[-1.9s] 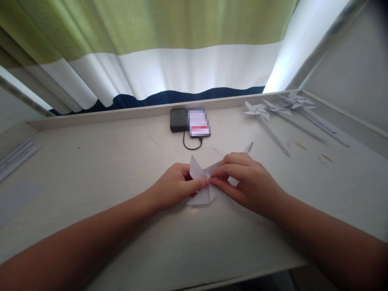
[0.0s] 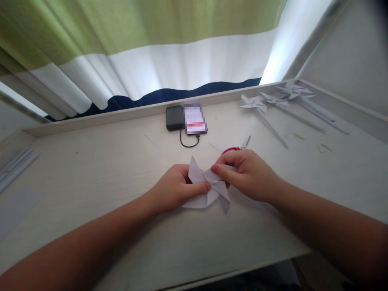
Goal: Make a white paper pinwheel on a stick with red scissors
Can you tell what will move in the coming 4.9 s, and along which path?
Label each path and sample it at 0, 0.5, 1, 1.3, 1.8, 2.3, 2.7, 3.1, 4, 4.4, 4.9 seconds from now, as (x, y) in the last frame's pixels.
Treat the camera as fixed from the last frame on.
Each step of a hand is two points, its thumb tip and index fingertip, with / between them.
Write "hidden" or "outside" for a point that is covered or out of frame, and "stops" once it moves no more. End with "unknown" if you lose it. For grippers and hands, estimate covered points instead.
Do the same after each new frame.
white paper pinwheel head: (210, 185) (203, 173) (202, 177) (206, 177) (208, 177) (207, 177) (205, 177) (207, 177) (206, 179) (204, 176) (203, 174)
left hand: (211, 186)/(211, 188) (205, 174)/(205, 176) (207, 177)/(207, 181) (208, 182)/(211, 181) (209, 183)/(216, 181) (210, 180)/(215, 174) (210, 178)/(214, 175) (208, 176)/(210, 174) (211, 178)/(210, 178) (205, 172)/(212, 172) (219, 197)/(210, 185)
right hand: (213, 169)/(216, 178) (220, 173)/(213, 163) (214, 178)/(211, 179) (217, 179)/(213, 179) (220, 179)/(219, 178) (218, 177)/(216, 177) (215, 177)/(214, 178) (216, 176)/(213, 178) (215, 178)/(210, 179) (216, 175)/(213, 176) (215, 178)/(213, 181)

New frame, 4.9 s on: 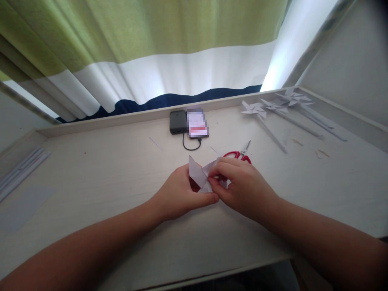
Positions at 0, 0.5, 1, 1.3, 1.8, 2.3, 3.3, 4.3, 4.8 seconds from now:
white paper pinwheel head: (204, 176) (203, 174) (201, 173) (202, 173) (199, 163) (202, 167) (206, 173) (207, 170) (205, 172)
left hand: (219, 197)/(210, 186) (216, 192)/(210, 179) (211, 189)/(208, 183) (213, 191)/(212, 181) (208, 181)/(208, 175) (212, 186)/(214, 176) (203, 171)/(204, 170) (206, 174)/(206, 174) (209, 176)/(207, 176)
right hand: (215, 180)/(213, 182) (213, 178)/(212, 179) (212, 178)/(210, 179) (212, 176)/(210, 178) (215, 171)/(219, 173) (210, 180)/(216, 185) (210, 169)/(214, 182) (217, 171)/(223, 157) (214, 175)/(212, 170)

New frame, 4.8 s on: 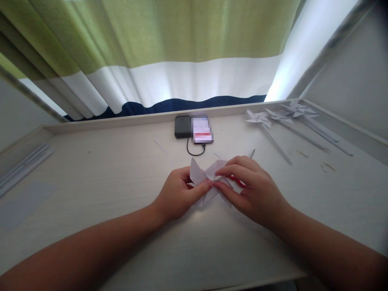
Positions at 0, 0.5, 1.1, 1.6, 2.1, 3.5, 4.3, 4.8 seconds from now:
white paper pinwheel head: (210, 179) (209, 179) (209, 180) (209, 176) (210, 179) (211, 184) (218, 211) (219, 215)
left hand: (215, 183)/(212, 183) (214, 182)/(211, 185) (215, 183)/(212, 186) (212, 179)/(210, 174) (213, 179)/(211, 182) (209, 180)/(208, 182) (222, 207)/(220, 209) (222, 213)/(220, 213)
right hand: (219, 183)/(217, 177) (221, 180)/(218, 175) (221, 184)/(222, 185) (219, 183)/(217, 184) (219, 184)/(216, 184) (218, 179)/(230, 195) (221, 206)/(238, 216) (220, 204)/(242, 221)

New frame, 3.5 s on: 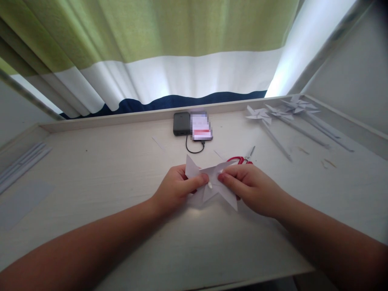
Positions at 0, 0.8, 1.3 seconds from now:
white paper pinwheel head: (210, 182) (218, 209) (218, 214)
left hand: (209, 178)/(208, 180) (222, 205)/(220, 208) (222, 211)/(220, 211)
right hand: (218, 177)/(230, 193) (221, 204)/(238, 215) (219, 202)/(242, 219)

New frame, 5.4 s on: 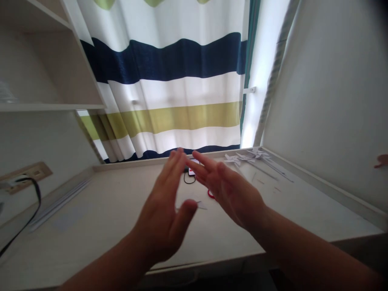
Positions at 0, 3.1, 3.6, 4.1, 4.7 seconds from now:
rolled white paper stick: hidden hidden hidden (104, 170) (176, 190)

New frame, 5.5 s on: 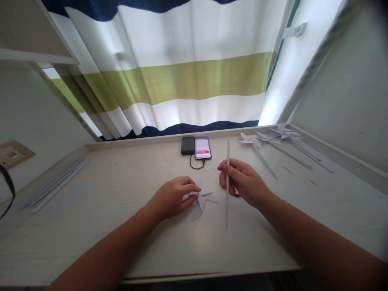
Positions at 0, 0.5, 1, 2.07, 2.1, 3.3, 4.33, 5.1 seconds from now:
white paper pinwheel head: (199, 197) (200, 201) (187, 172) (202, 191) (203, 191) (210, 192) (207, 196) (211, 183)
rolled white paper stick: (227, 181) (231, 179) (226, 182) (220, 182) (220, 182) (219, 183) (217, 187) (222, 176)
left hand: (197, 196)/(201, 193) (197, 196)/(201, 196) (181, 174)/(181, 168) (201, 192)/(194, 190) (201, 192)/(195, 190) (203, 196)/(202, 189) (200, 192)/(203, 195) (189, 189)/(193, 188)
right hand: (222, 165)/(220, 170) (224, 169)/(219, 168) (222, 178)/(213, 168) (210, 189)/(206, 183) (210, 189)/(206, 183) (210, 193)/(209, 194) (209, 194)/(208, 196) (216, 182)/(215, 185)

